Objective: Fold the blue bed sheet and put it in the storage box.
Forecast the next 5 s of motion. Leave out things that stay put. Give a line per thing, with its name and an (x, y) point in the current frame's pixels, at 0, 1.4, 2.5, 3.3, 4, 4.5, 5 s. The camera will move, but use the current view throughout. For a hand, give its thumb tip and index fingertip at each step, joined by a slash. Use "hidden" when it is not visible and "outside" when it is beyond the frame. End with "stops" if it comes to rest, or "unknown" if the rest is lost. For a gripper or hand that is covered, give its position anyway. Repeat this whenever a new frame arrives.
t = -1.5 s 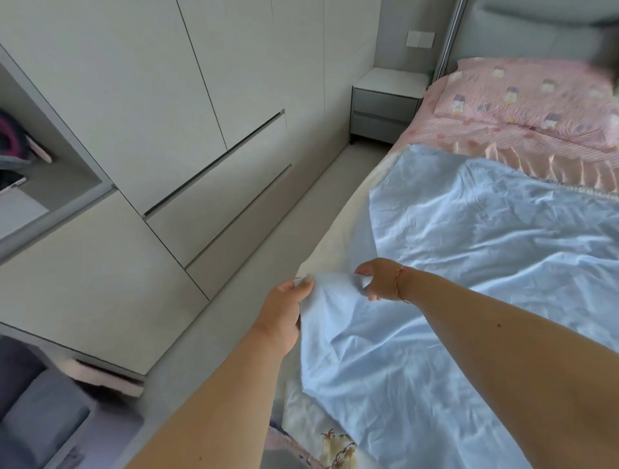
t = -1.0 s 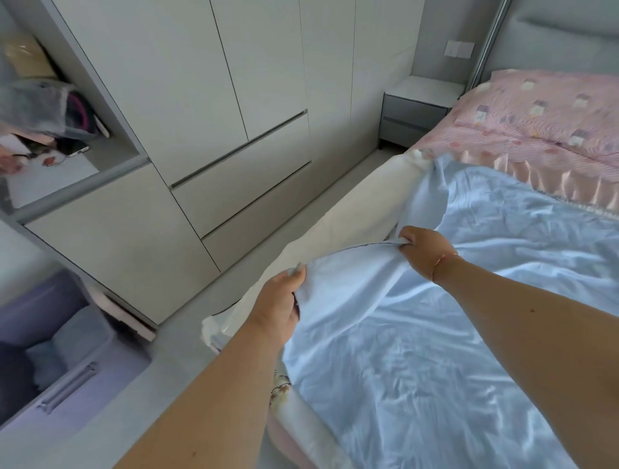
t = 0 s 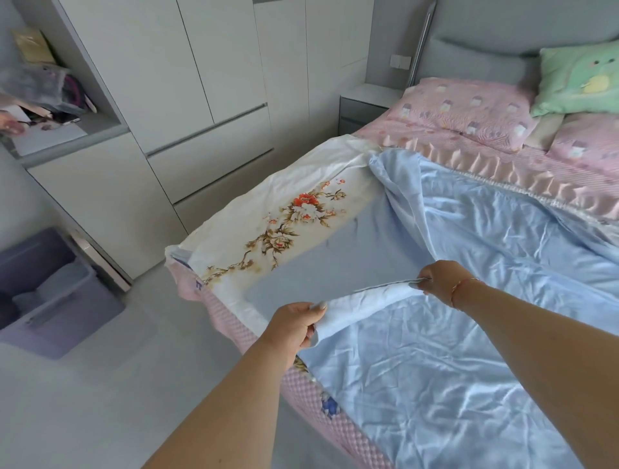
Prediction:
light blue bed sheet: (455, 319) (593, 413) outside (605, 423) outside outside outside
left hand: (327, 306)/(314, 319) outside outside outside outside outside unknown
right hand: (410, 279)/(422, 288) outside outside outside outside outside outside

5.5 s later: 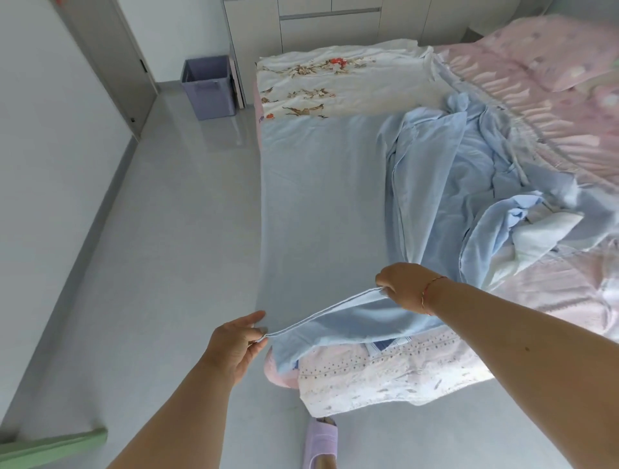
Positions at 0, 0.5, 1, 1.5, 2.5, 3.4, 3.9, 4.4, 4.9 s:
light blue bed sheet: (387, 218) (385, 222) (373, 212) (373, 212) (415, 201) (495, 206) (485, 209) (438, 223) (403, 243)
left hand: (264, 339)/(266, 317) (292, 321)/(286, 308) (463, 246)/(466, 243) (500, 210)/(479, 208) (569, 219)/(566, 228) outside (568, 242)/(553, 240) (567, 236)/(551, 232) (517, 231)/(499, 227)
right hand: (382, 284)/(384, 291) (409, 304)/(399, 295) (516, 240)/(517, 238) (536, 227)/(534, 219) (578, 202)/(585, 217) outside (580, 217)/(587, 204) (603, 226)/(612, 234) (540, 208)/(539, 200)

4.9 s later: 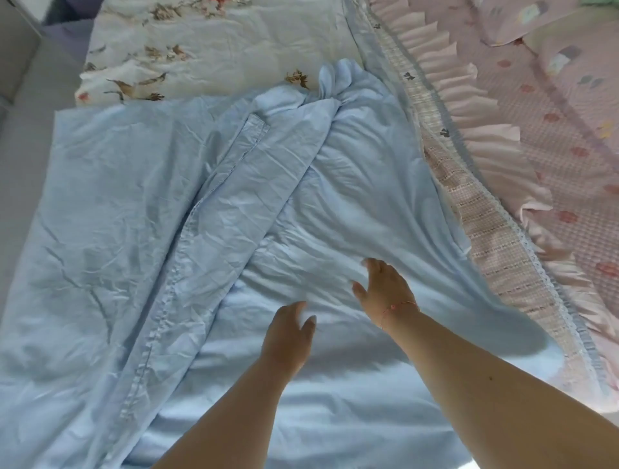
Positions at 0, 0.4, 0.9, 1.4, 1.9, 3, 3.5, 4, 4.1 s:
light blue bed sheet: (261, 280) (261, 280) (246, 263) (246, 259) (241, 266) (230, 277) (238, 274) (248, 268) (251, 265)
left hand: (312, 315)/(303, 299) (169, 294)/(149, 289) (187, 289)/(189, 280) (219, 296)/(217, 297) (269, 337)/(243, 347) (300, 392)/(298, 401) (337, 388)/(345, 378) (369, 288)/(366, 276) (381, 276)/(376, 260)
right hand: (353, 277)/(364, 258) (267, 302)/(279, 296) (248, 269)/(260, 271) (243, 251)/(251, 261) (238, 290)/(275, 263) (365, 301)/(356, 299) (369, 325)/(371, 302) (391, 312)/(395, 314) (395, 313)/(398, 310)

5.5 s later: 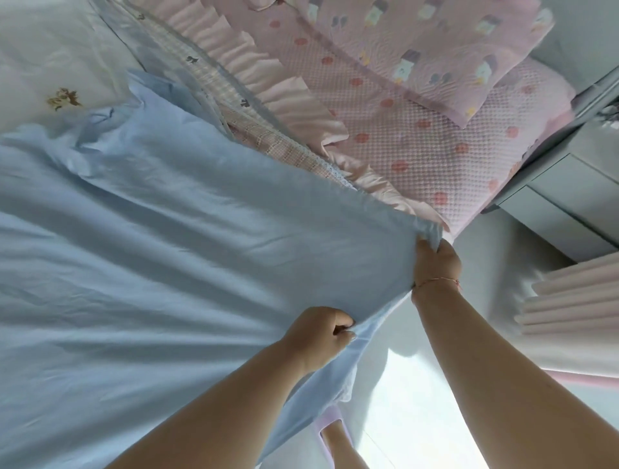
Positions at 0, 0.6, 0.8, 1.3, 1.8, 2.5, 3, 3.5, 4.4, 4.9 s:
light blue bed sheet: (174, 271) (115, 308) (92, 326) (88, 333) (62, 391) outside outside outside outside outside
left hand: (347, 328)/(328, 333) (278, 368)/(280, 357) (255, 394)/(257, 379) (242, 444)/(241, 425) outside outside outside outside outside outside
right hand: (419, 233)/(415, 243) (371, 272)/(380, 291) (341, 302)/(346, 324) (317, 354)/(325, 359) (275, 409)/(282, 405) outside outside outside outside outside

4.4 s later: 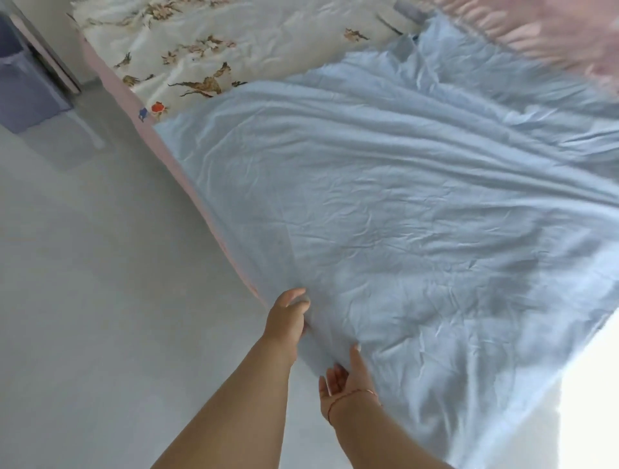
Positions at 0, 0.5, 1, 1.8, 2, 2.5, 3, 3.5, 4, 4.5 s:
light blue bed sheet: (416, 222) (375, 221) (370, 223) (397, 233) (396, 236) (398, 221) (355, 140) (369, 85) (366, 83) (323, 73)
left hand: (306, 301)/(309, 286) (277, 321)/(280, 308) (306, 323)/(300, 320) (321, 353)/(312, 360) (326, 373)/(311, 393) (353, 360)/(351, 375) (333, 287)/(380, 272) (292, 129)/(300, 90) (274, 90)/(253, 87) (188, 80)/(190, 93)
right hand: (352, 338)/(333, 357) (341, 381)/(339, 384) (426, 446)/(404, 434) (409, 468)/outside outside outside (388, 267)/(411, 250) (300, 109)/(315, 99) (353, 79)/(347, 102) (283, 52)/(283, 42)

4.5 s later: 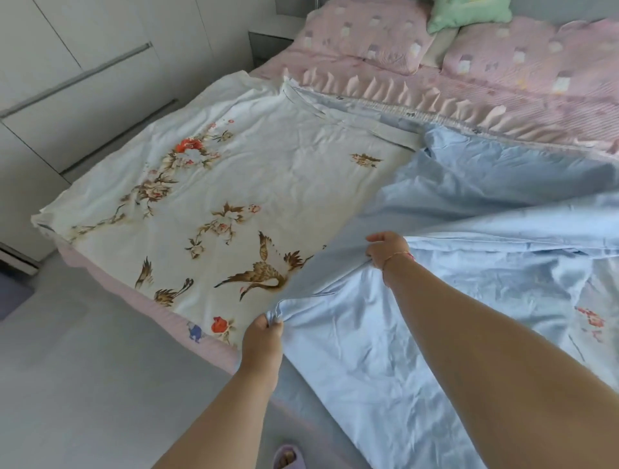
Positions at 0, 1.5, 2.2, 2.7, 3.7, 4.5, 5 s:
light blue bed sheet: (455, 280) (408, 294) (431, 261) (364, 212) (303, 176) (260, 176) (282, 190)
left hand: (275, 319)/(280, 330) (320, 292)/(333, 279) (342, 256)/(358, 242) (305, 165)/(329, 153) (246, 123)/(255, 120) (188, 142)/(202, 149) (263, 189)/(268, 191)
right hand: (372, 251)/(363, 238) (448, 341)/(453, 328) (469, 301)/(472, 312) (403, 230)/(406, 239) (284, 222)/(286, 221) (201, 205)/(190, 210) (295, 229)/(278, 236)

